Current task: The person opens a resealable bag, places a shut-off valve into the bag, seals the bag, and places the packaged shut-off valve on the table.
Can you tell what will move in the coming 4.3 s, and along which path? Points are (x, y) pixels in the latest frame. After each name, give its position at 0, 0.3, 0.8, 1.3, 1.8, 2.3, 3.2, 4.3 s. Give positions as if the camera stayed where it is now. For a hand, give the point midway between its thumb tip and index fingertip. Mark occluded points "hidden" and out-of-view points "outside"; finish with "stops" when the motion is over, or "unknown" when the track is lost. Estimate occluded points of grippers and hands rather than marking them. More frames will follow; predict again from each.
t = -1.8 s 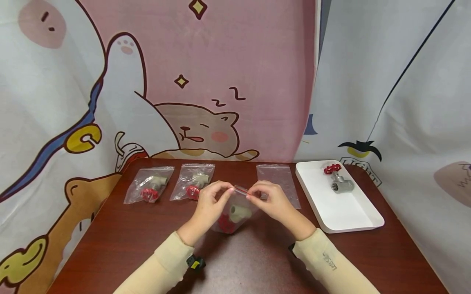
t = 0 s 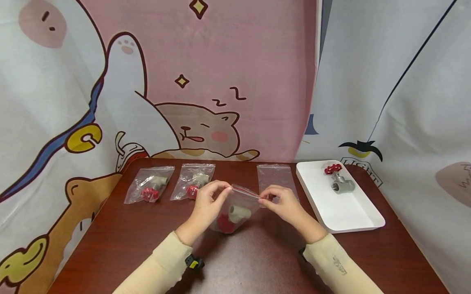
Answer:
left hand: (236, 190) (236, 190) (235, 189) (239, 189) (239, 187) (240, 184) (246, 188) (242, 204)
right hand: (264, 201) (270, 202) (272, 202) (275, 204) (302, 197) (374, 204) (389, 216) (389, 216)

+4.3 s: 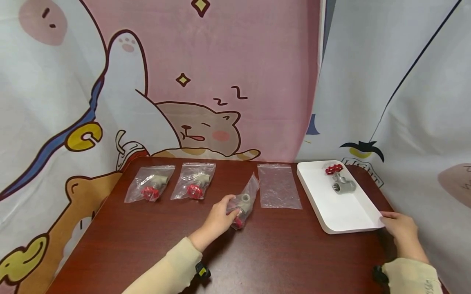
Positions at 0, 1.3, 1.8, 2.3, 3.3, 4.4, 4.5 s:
clear zip bag containing a red-handled beige valve: (243, 204) (240, 182) (237, 183) stops
left hand: (242, 203) (236, 184) (229, 183) (236, 175) (272, 199) (270, 200) (268, 197)

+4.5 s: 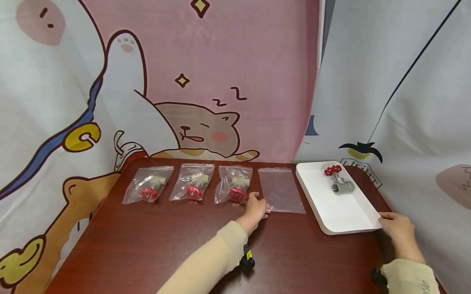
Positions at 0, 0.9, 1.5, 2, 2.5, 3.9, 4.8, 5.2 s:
empty clear zip bag: (281, 189) (277, 194) (273, 204) (260, 200) (241, 195) (218, 200) stops
left hand: (267, 198) (269, 200) (265, 195) (260, 187) (244, 186) (217, 188) (217, 188) (211, 180)
right hand: (390, 218) (390, 218) (390, 218) (390, 219) (390, 219) (311, 187) (246, 187) (247, 192)

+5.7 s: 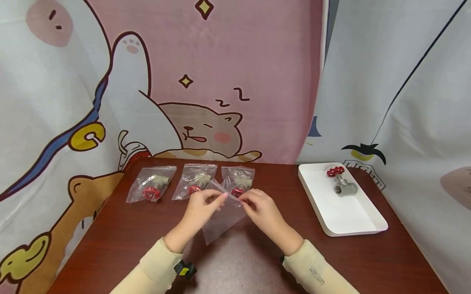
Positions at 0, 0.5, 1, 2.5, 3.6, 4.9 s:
right hand: (245, 202) (241, 206) (241, 207) (249, 201) (236, 211) (316, 173)

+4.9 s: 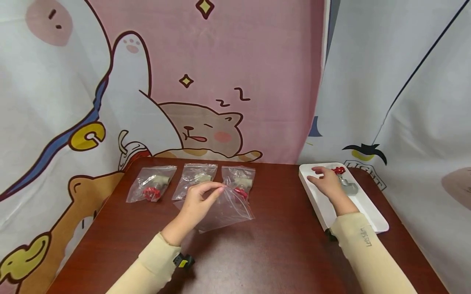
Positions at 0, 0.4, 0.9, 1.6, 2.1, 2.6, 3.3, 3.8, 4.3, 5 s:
silver shut-off valve with red handwheel: (344, 183) (344, 182) (339, 185) (335, 187) (334, 189) (334, 190) (329, 192) (332, 186) (322, 187) (295, 191)
right hand: (316, 173) (339, 186) (338, 192) (350, 188) (345, 193) (342, 192) (340, 191) (341, 187) (332, 185) (301, 192)

